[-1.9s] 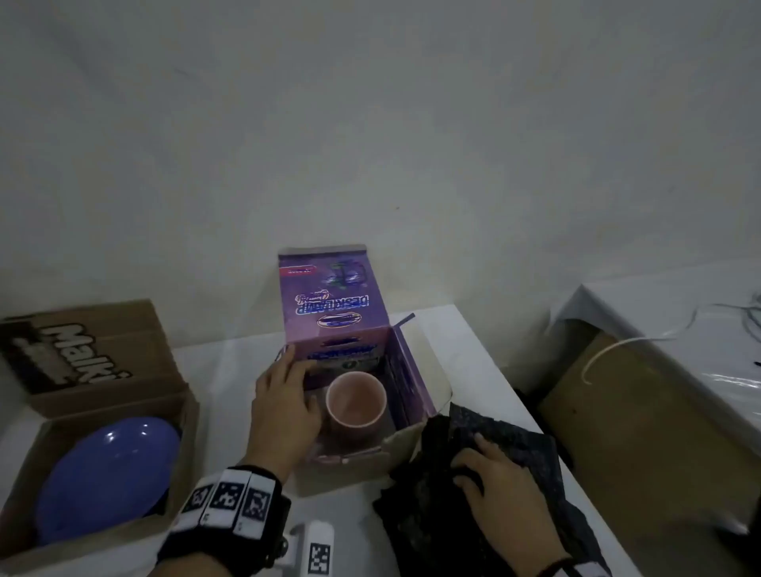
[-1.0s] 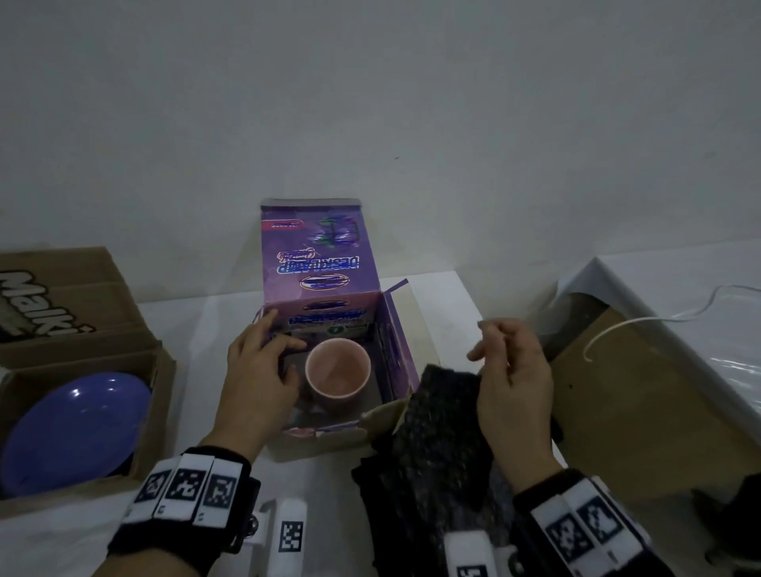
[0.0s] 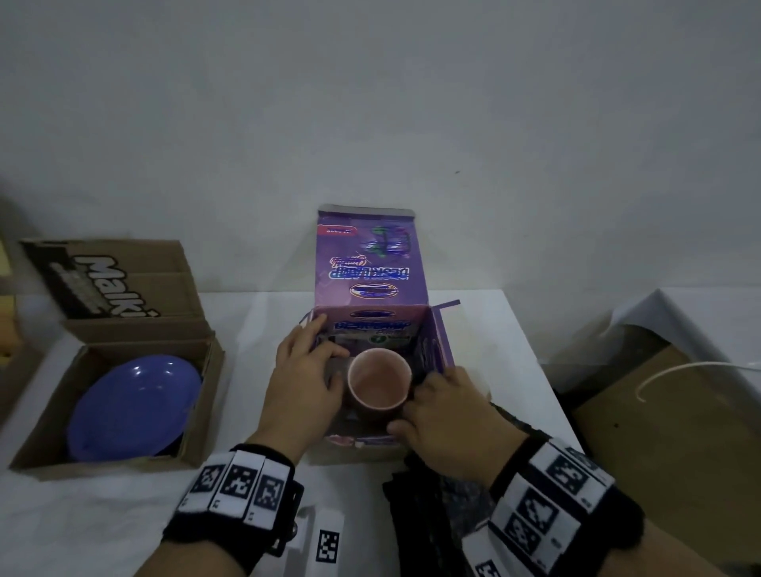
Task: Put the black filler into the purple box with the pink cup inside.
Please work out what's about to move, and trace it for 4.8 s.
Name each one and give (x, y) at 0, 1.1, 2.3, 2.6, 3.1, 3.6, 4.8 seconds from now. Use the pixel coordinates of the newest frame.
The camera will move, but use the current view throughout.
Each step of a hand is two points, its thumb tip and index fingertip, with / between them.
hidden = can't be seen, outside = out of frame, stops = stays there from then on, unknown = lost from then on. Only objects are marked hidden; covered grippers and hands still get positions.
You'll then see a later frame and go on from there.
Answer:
black filler sheet: (466, 497) (506, 507) (476, 467) (484, 332) (356, 391) (368, 382) (345, 404)
left hand: (340, 372)/(349, 356) (381, 456)/(367, 440) (363, 375)/(367, 366) (332, 362)/(341, 339) (320, 355)/(336, 335) (329, 350)/(340, 338) (320, 347)/(339, 327)
right hand: (400, 426)/(417, 433) (458, 481)/(477, 437) (469, 403)/(418, 385) (498, 304)/(492, 263) (391, 407)/(371, 390) (356, 419)/(385, 436) (356, 401)/(356, 421)

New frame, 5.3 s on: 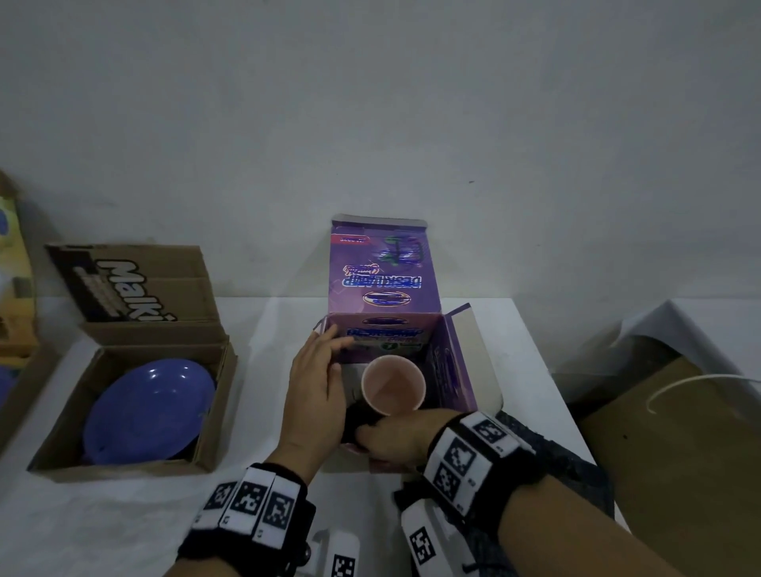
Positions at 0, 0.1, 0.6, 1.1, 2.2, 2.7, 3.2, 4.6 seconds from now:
black filler sheet: (357, 421) (358, 423) (373, 431) (373, 431) (373, 431) (373, 431) (373, 431) hidden
black filler sheet: (559, 466) (559, 466) (559, 466) (554, 549) (522, 329) (362, 320) (406, 314) (368, 348)
purple box: (390, 375) (390, 375) (393, 385) (394, 382) (394, 386) (396, 391) (396, 391) (387, 365)
left hand: (334, 363)/(355, 336) (327, 376)/(353, 335) (326, 386)/(331, 328) (325, 383)/(336, 337) (341, 354)/(352, 345) (386, 382)/(370, 343) (320, 378)/(349, 362) (328, 341)/(335, 316)
right hand: (360, 442)/(367, 461) (367, 432)/(367, 431) (465, 386)/(460, 369) (498, 499)/(496, 478) (568, 282)/(559, 271) (413, 317)/(404, 324) (438, 345)/(424, 307) (351, 386)/(331, 375)

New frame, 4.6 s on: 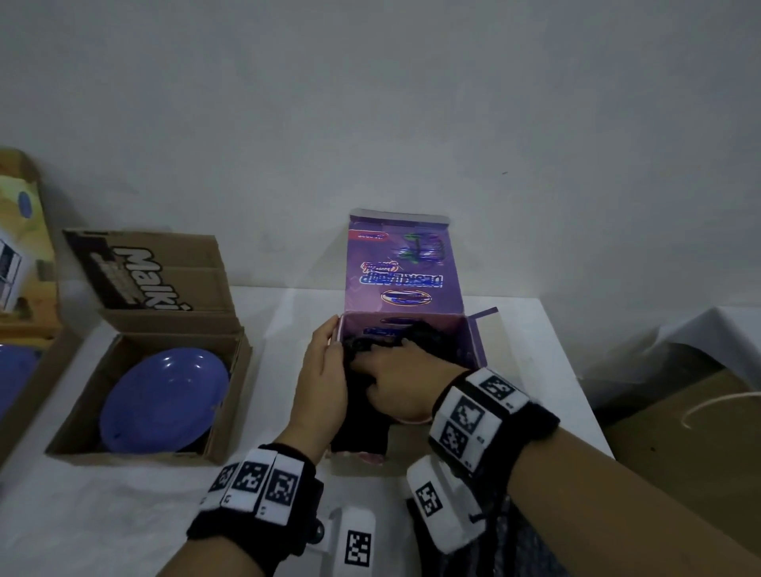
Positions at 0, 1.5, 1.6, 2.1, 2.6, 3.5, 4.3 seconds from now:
black filler sheet: (386, 351) (407, 354) stops
black filler sheet: (587, 540) (587, 540) (587, 540) (587, 540) (572, 539) (540, 477) (412, 396)
left hand: (344, 339)/(353, 313) (362, 378)/(331, 314) (370, 355)/(330, 316) (396, 397)/(366, 319) (436, 485)/(407, 380) (395, 393)/(379, 346) (357, 360)/(362, 334)
right hand: (367, 387)/(347, 374) (413, 391)/(413, 381) (415, 425)/(412, 423) (422, 490)/(424, 458) (504, 532)/(547, 519) (484, 481)/(514, 477) (428, 468)/(437, 479)

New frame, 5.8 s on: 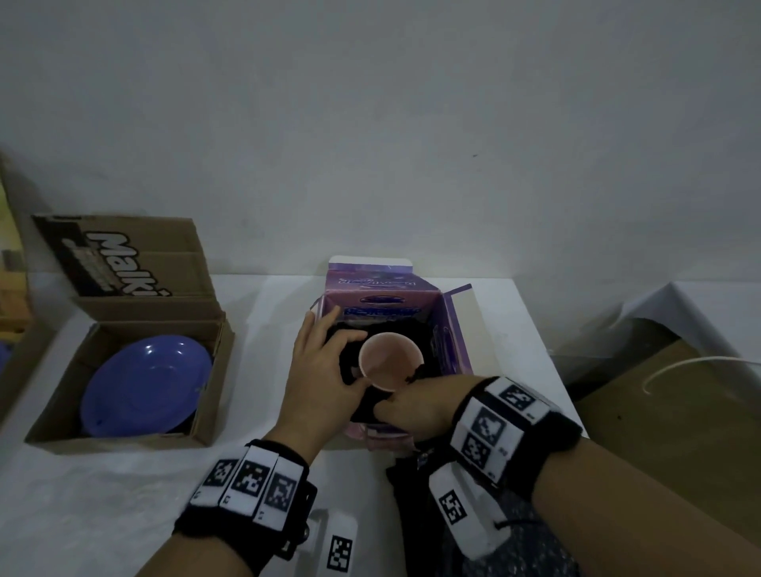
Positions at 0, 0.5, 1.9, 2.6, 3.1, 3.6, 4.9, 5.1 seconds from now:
black filler sheet: (511, 541) (511, 541) (525, 450) (418, 279) (385, 315) (398, 289) (376, 327) (373, 328)
left hand: (371, 374)/(367, 331) (364, 377)/(369, 333) (345, 362)/(362, 337) (332, 341)/(320, 296) (327, 354)/(326, 298) (327, 354)/(323, 297) (332, 355)/(335, 307) (333, 354)/(332, 308)
right hand: (382, 402)/(381, 395) (403, 408)/(408, 399) (521, 413)/(525, 395) (393, 320)/(373, 306) (348, 348)/(356, 362) (375, 332)/(364, 277) (389, 346)/(399, 351) (387, 340)/(398, 354)

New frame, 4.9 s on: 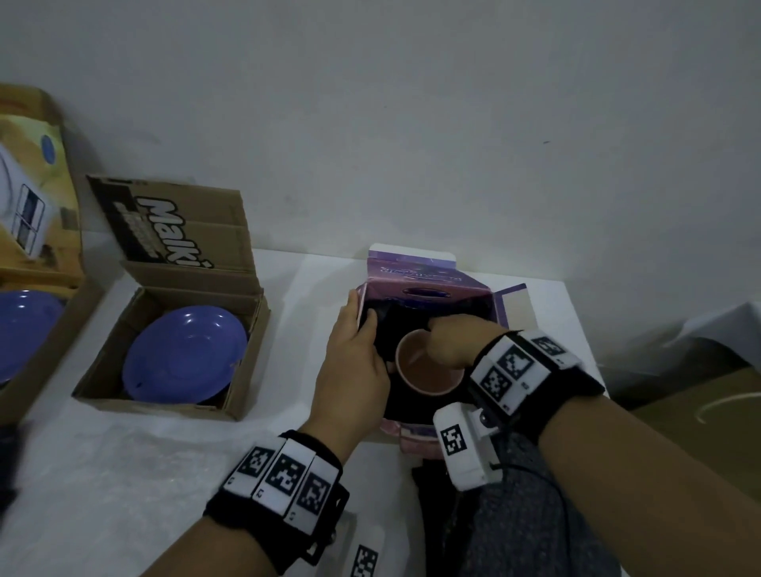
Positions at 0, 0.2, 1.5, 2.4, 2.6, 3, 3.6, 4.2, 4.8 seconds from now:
black filler sheet: (416, 321) (413, 322) (457, 328) stops
black filler sheet: (529, 518) (529, 518) (529, 518) (568, 540) (559, 521) (578, 486) (451, 334) (395, 323) (393, 329)
left hand: (369, 346)/(377, 296) (370, 346)/(374, 297) (368, 345)/(381, 291) (378, 351)/(383, 309) (379, 354)/(383, 314) (383, 336)/(384, 307) (361, 318)/(371, 292) (353, 319)/(367, 290) (355, 320)/(372, 296)
right hand: (428, 343)/(437, 349) (426, 336)/(436, 351) (418, 402)/(412, 332) (541, 423)/(540, 449) (473, 466)/(520, 457) (579, 426)/(586, 410) (461, 316)/(464, 298) (358, 340)/(352, 337) (381, 371)/(372, 376)

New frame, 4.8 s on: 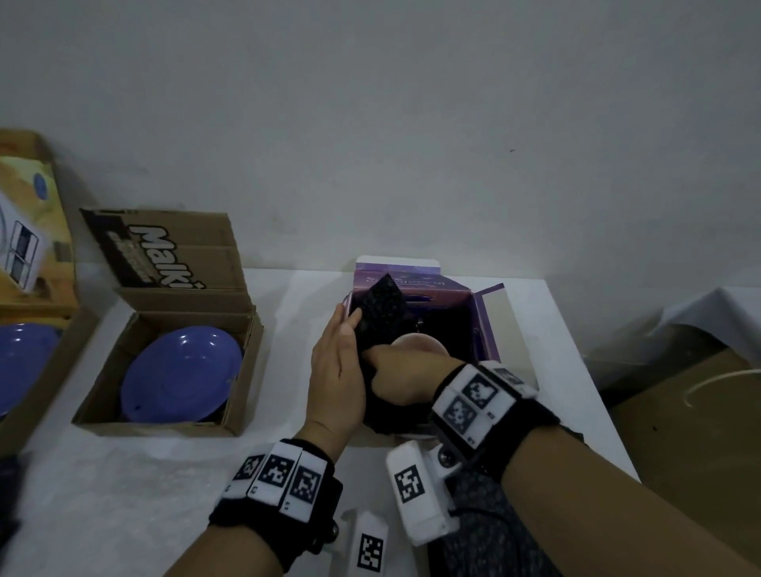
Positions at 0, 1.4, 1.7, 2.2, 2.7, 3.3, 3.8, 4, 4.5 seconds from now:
black filler sheet: (493, 529) (493, 529) (493, 529) (493, 529) (493, 529) (536, 516) (526, 513) (508, 511) (532, 322)
left hand: (343, 327)/(359, 304) (354, 327)/(356, 304) (355, 343)/(362, 311) (356, 354)/(367, 331) (364, 346)/(371, 328) (368, 350)/(370, 329) (366, 351)/(372, 333) (366, 351)/(373, 332) (364, 344)/(372, 331)
right hand: (372, 375)/(365, 381) (355, 369)/(358, 343) (362, 363)/(366, 323) (428, 402)/(393, 319) (453, 342)/(435, 317) (476, 499)/(486, 453) (535, 461)/(519, 402) (501, 456)/(507, 440) (563, 301)/(545, 257)

